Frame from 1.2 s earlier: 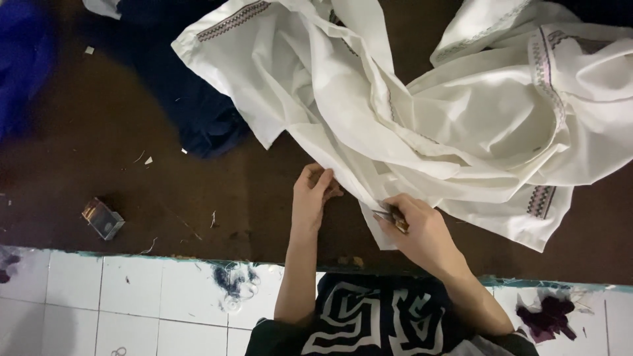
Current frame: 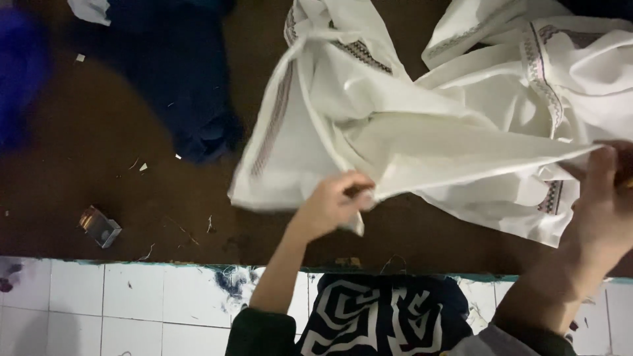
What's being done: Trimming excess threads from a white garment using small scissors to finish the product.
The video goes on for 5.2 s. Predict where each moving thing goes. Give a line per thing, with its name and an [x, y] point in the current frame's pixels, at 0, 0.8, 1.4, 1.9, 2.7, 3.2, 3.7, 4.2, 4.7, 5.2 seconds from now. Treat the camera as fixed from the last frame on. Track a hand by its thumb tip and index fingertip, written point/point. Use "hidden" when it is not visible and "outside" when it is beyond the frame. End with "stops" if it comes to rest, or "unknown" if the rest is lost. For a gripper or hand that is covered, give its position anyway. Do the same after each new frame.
white garment with embroidered trim: [425, 138] [426, 152] stops
small thread scissors: hidden hidden [428, 243] [423, 233] [420, 240] [414, 231] [411, 229] [442, 229] [438, 233] [434, 230]
left hand: [368, 199]/[373, 188] [380, 244]/[379, 207] [388, 235]/[402, 227] [365, 219]/[369, 226] [369, 225]/[374, 230] [415, 290]/[389, 259] [362, 220]/[360, 214] [367, 227]/[369, 209] [388, 233]/[385, 235] [378, 222]/[386, 224]
right hand: [602, 157]/[593, 153] [416, 209]/[433, 188] [401, 231]/[399, 229] [401, 229]/[404, 218] [408, 244]/[414, 214] [405, 229]/[398, 217] [388, 231]/[397, 214] [418, 224]/[410, 228] [413, 225]/[405, 231] [408, 249]/[432, 217]

